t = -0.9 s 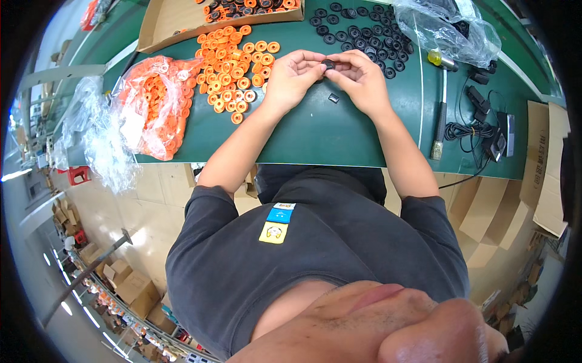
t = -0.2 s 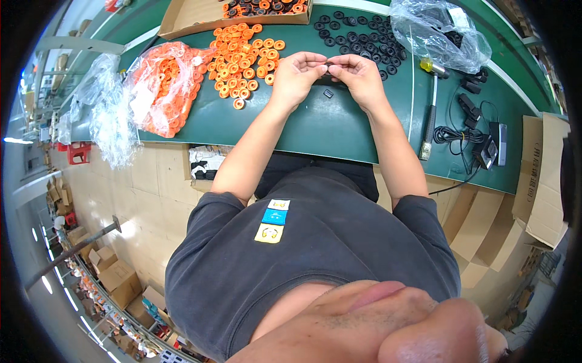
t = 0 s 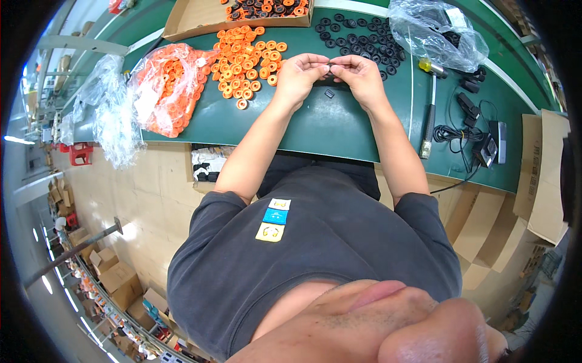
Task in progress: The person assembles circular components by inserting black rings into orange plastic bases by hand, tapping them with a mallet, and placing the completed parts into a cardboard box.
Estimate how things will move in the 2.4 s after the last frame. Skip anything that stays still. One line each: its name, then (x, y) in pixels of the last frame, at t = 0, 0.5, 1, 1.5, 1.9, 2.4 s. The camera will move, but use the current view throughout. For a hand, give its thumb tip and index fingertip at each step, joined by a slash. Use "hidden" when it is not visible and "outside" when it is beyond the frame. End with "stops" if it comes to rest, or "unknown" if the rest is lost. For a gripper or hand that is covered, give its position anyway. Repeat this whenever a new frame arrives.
mallet with yellow tip and black grip: (433, 98) (431, 100) (370, 110) (361, 102) (426, 105) (428, 93)
black ring component: (329, 68) (330, 86) (337, 87) (339, 89) (341, 90) hidden
left hand: (327, 68)/(327, 60) (337, 88)/(339, 80) (329, 72)/(329, 64) (321, 70)/(321, 61) (342, 96)/(342, 85) (292, 21)/(285, 8)
right hand: (331, 68)/(330, 62) (427, 108)/(436, 93) (378, 141)/(381, 113) (375, 127)/(368, 98) (418, 117)/(427, 101) (403, 104)/(396, 95)

